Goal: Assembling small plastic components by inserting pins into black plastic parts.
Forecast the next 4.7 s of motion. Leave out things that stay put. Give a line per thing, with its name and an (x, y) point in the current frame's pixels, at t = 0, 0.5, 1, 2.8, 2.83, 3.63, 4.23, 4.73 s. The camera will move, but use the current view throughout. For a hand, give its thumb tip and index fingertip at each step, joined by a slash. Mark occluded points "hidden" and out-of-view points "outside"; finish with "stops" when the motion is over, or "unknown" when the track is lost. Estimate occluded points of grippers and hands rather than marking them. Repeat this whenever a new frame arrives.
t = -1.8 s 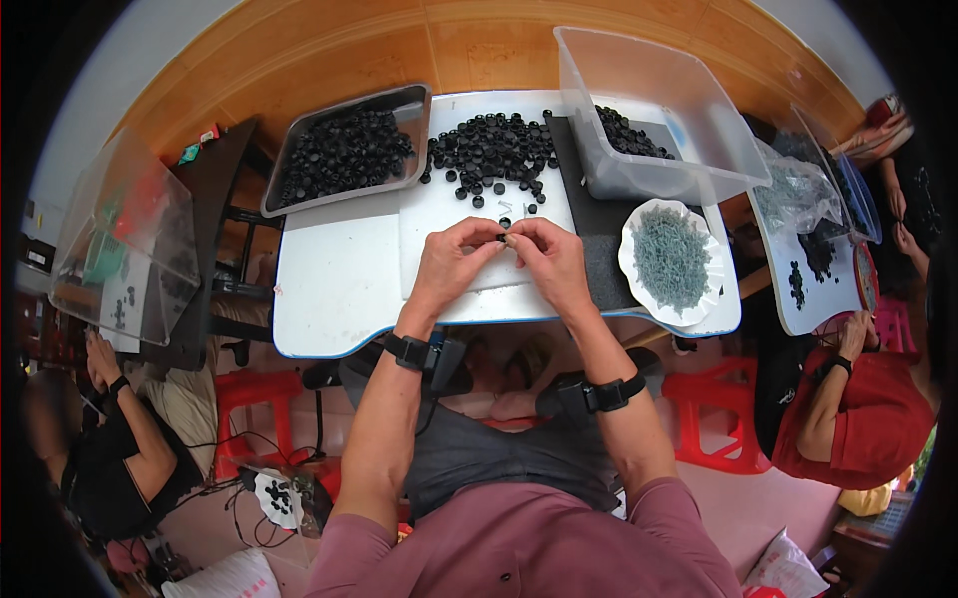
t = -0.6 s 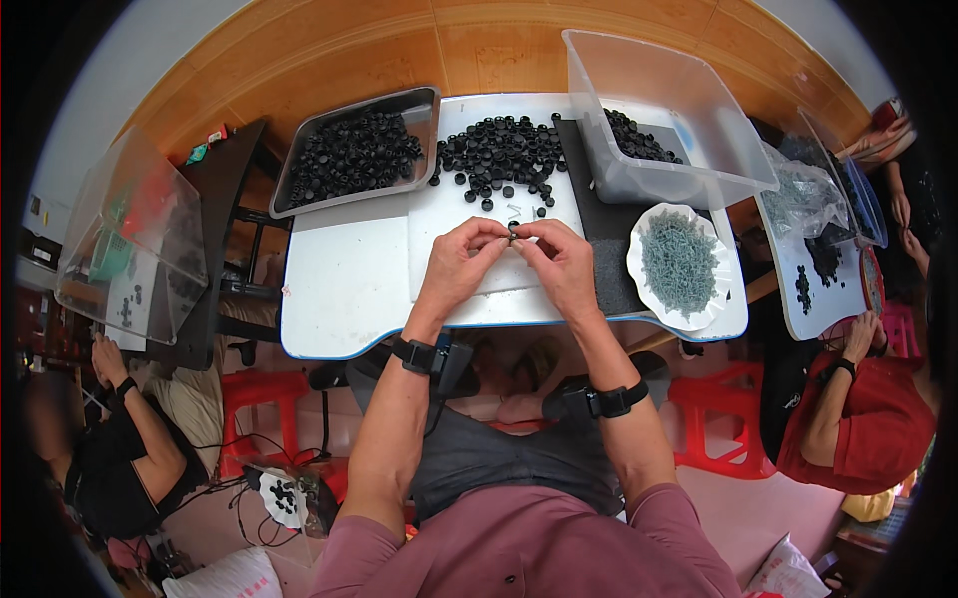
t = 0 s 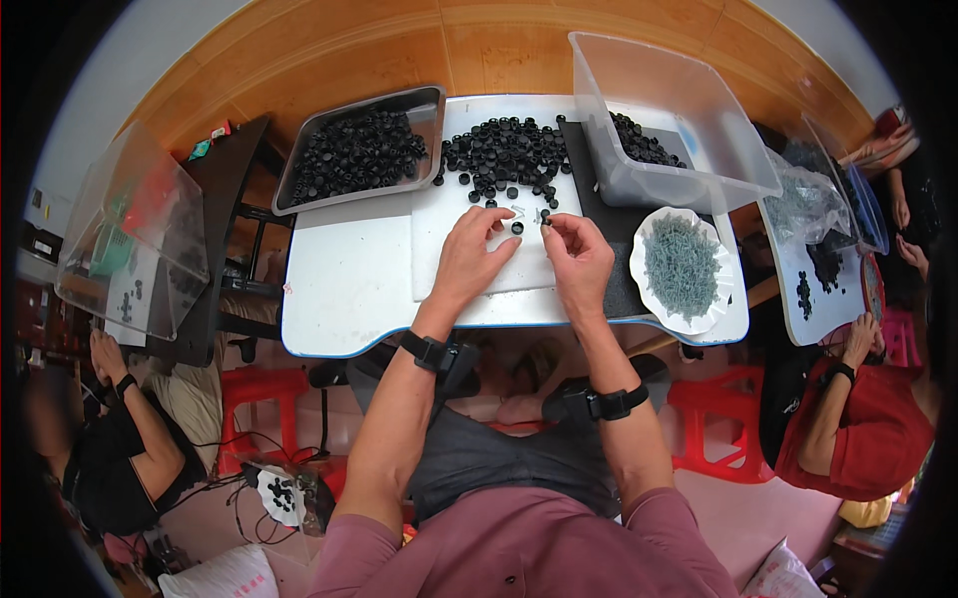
small black plastic cap: (546, 220) (530, 229) (525, 234) hidden hidden hidden hidden hidden
right hand: (544, 230)/(549, 219) (532, 239)/(537, 228) (527, 242)/(532, 230) (526, 237)/(525, 237) (526, 238)/(525, 238) (521, 236)/(518, 236) (527, 242)/(517, 236) (534, 236)/(528, 229)

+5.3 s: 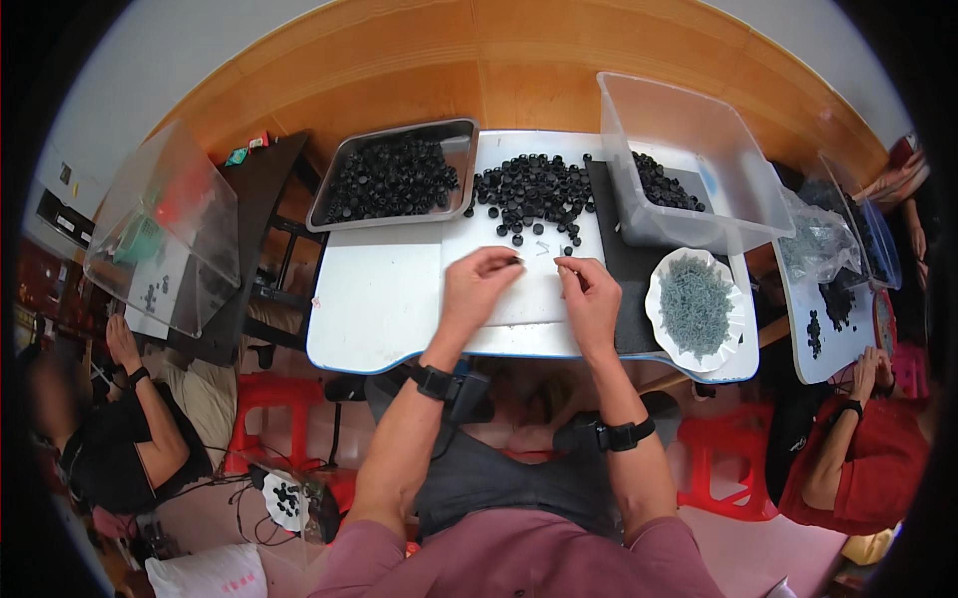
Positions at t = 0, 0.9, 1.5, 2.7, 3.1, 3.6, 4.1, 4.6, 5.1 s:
small black plastic cap: hidden hidden hidden hidden (507, 246) (521, 252) (525, 260) stops
left hand: (514, 265)/(510, 250) (500, 221)/(505, 206) (492, 227)/(491, 212) (551, 226)/(549, 215) (511, 252)/(507, 237) (521, 259)/(521, 244) (524, 266)/(524, 252) stops
right hand: (564, 268)/(560, 262) (579, 260)/(580, 256) (575, 262)/(576, 256) (577, 261)/(578, 257) (563, 258)/(561, 248) (554, 251)/(556, 248) (545, 265)/(540, 258) stops

